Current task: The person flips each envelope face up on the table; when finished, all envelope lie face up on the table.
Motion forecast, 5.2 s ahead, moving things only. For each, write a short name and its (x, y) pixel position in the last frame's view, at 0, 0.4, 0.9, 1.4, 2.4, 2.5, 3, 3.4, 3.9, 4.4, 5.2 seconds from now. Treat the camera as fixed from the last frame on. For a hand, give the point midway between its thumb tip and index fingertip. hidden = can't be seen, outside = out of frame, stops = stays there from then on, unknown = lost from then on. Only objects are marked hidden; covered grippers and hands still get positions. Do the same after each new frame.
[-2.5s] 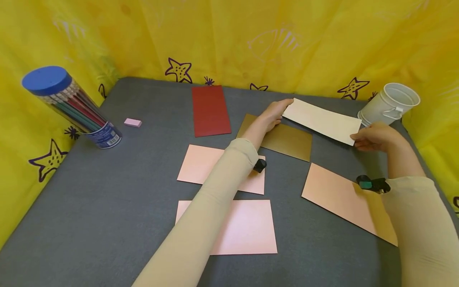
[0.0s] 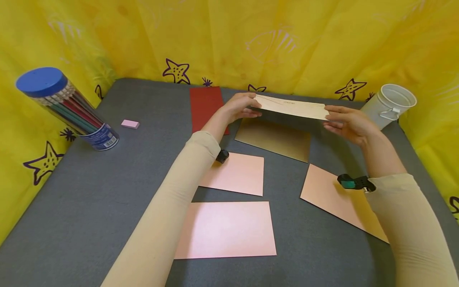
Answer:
left hand: (257, 98) (253, 100) (250, 104) (249, 103) (254, 106) (254, 106) (248, 104) (243, 111) (240, 118) (237, 121) (240, 124)
right hand: (325, 110) (322, 112) (319, 114) (318, 115) (320, 114) (320, 114) (319, 117) (319, 129) (313, 141) (309, 146) (311, 140)

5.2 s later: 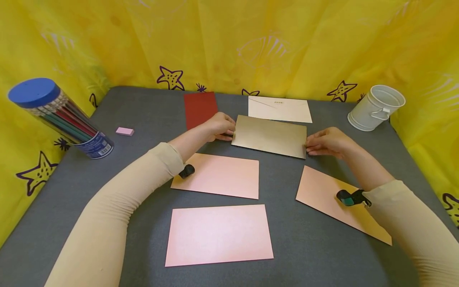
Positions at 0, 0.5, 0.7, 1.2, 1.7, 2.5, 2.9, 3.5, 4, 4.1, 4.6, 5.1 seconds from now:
gold envelope: (270, 136) (275, 130) (277, 128) (282, 124) (284, 122) (284, 132) (285, 133) (285, 136) stops
left hand: (234, 127) (236, 124) (237, 122) (239, 118) (239, 116) (245, 124) (245, 128) (248, 134) (248, 132) (248, 132) (247, 132) (241, 129)
right hand: (305, 141) (309, 135) (310, 134) (318, 132) (322, 131) (322, 132) (320, 135) (317, 139) (316, 137) (317, 137) (315, 136) (311, 132)

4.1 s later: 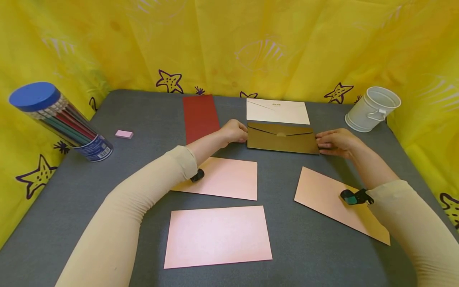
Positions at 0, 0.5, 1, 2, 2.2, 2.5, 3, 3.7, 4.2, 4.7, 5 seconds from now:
red envelope: (202, 118) (202, 118) (202, 118) (202, 118) (202, 118) (202, 118) (202, 118) (204, 119) (206, 106) (209, 94) (212, 85)
left hand: (246, 134) (245, 134) (239, 131) (179, 111) (180, 116) (183, 122) (184, 124) (185, 123) (191, 112) (191, 99) (192, 92)
right hand: (314, 138) (313, 137) (308, 133) (249, 128) (234, 127) (227, 127) (219, 131) (218, 134) (223, 129) (229, 111) (238, 92)

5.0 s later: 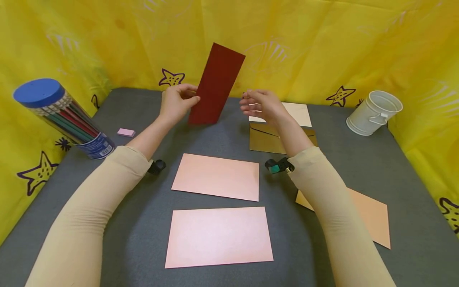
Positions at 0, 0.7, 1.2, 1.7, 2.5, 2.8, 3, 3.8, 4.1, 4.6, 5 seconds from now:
red envelope: (217, 85) (220, 99) (223, 95) (222, 99) (215, 109) stops
left hand: (196, 92) (204, 104) (179, 95) (182, 101) (180, 111) (180, 111) (180, 110) (203, 145) (195, 162) (191, 166) (190, 165)
right hand: (242, 93) (248, 97) (256, 99) (251, 102) (246, 110) (246, 109) (245, 109) (248, 146) (252, 163) (253, 173) (255, 173)

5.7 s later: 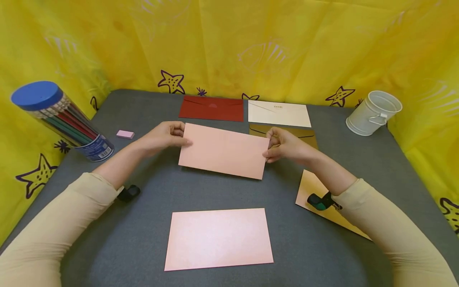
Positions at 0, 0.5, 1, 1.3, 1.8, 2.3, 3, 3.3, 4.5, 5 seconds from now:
peach envelope: (224, 151) (227, 137) (227, 125) (224, 127) (218, 127) (210, 130) (206, 134) stops
left hand: (186, 141) (183, 132) (181, 122) (180, 120) (177, 122) (172, 125) (169, 132) (170, 132) (226, 194) (219, 222)
right hand: (263, 148) (268, 139) (267, 130) (262, 132) (256, 132) (247, 136) (240, 139) (240, 138) (248, 177) (256, 219)

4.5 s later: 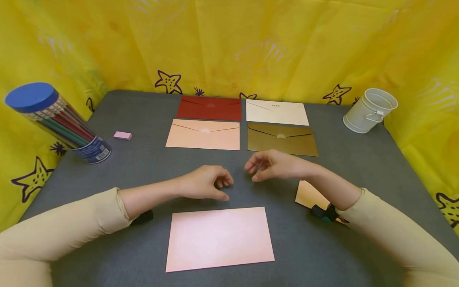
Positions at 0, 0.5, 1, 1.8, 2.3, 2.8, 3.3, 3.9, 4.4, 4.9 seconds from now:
pink envelope: (219, 238) (219, 238) (220, 238) (230, 187) (248, 144) (248, 129) (246, 126) (237, 138) (228, 145) (210, 158)
left hand: (226, 194) (219, 222) (215, 224) (215, 172) (202, 133) (201, 125) (200, 122) (196, 124) (188, 128) (172, 140)
right hand: (248, 177) (257, 218) (259, 219) (269, 177) (288, 142) (289, 131) (288, 126) (276, 133) (266, 139) (249, 149)

